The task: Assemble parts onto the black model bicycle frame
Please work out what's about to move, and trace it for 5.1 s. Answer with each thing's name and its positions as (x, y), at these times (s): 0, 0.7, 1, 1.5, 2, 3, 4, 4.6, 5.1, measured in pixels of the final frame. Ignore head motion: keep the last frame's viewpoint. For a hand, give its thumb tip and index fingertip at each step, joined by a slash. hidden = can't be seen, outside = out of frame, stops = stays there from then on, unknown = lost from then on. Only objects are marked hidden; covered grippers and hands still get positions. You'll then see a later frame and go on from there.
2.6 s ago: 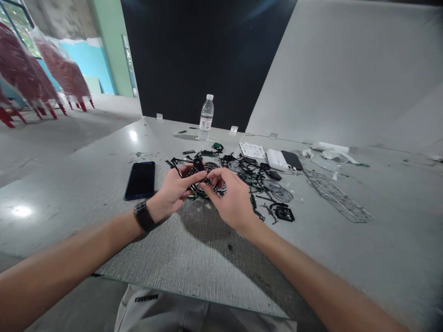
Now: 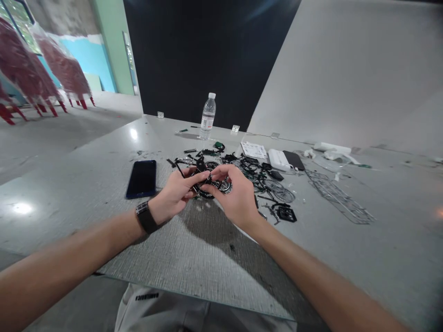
black model bicycle frame with wheel: (198, 180) (198, 181) (198, 181) (198, 181) (197, 181) (196, 173) (194, 172) (192, 170) (180, 157)
left hand: (213, 171)/(206, 174) (210, 170)/(204, 176) (209, 172)/(203, 177) (211, 174)/(207, 176) (210, 173)/(207, 175) (204, 165)/(198, 169) (204, 164)/(197, 170) (200, 162)/(194, 167) (190, 153)/(182, 153)
right hand: (204, 184)/(212, 175) (208, 182)/(211, 181) (209, 183)/(210, 184) (209, 183)/(212, 179) (209, 182)/(211, 179) (234, 164)/(229, 160) (213, 190)/(216, 182) (213, 193)/(209, 187) (213, 191)/(212, 185)

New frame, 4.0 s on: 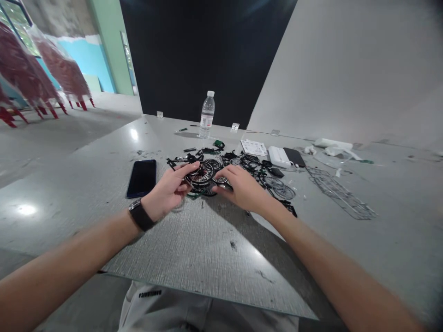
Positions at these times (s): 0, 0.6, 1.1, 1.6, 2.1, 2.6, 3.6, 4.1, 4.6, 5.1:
black model bicycle frame with wheel: (194, 171) (192, 169) (179, 156) (176, 158) (174, 159) (174, 158) (183, 166) (185, 167) (185, 168) (189, 171)
left hand: (203, 162)/(196, 168) (200, 161)/(193, 166) (189, 151)/(181, 152) (182, 155)/(176, 154) (182, 149)/(175, 154) (182, 148)/(174, 154) (193, 160)/(187, 163) (195, 161)/(188, 165) (195, 162)/(188, 166) (200, 165)/(193, 169)
right hand: (213, 188)/(216, 180) (213, 191)/(209, 186) (213, 189)/(212, 183) (211, 182)/(210, 180) (194, 171)/(194, 173) (203, 169)/(200, 172) (242, 192)/(243, 192) (240, 194)/(243, 196) (238, 193)/(246, 201) (244, 181)/(237, 186)

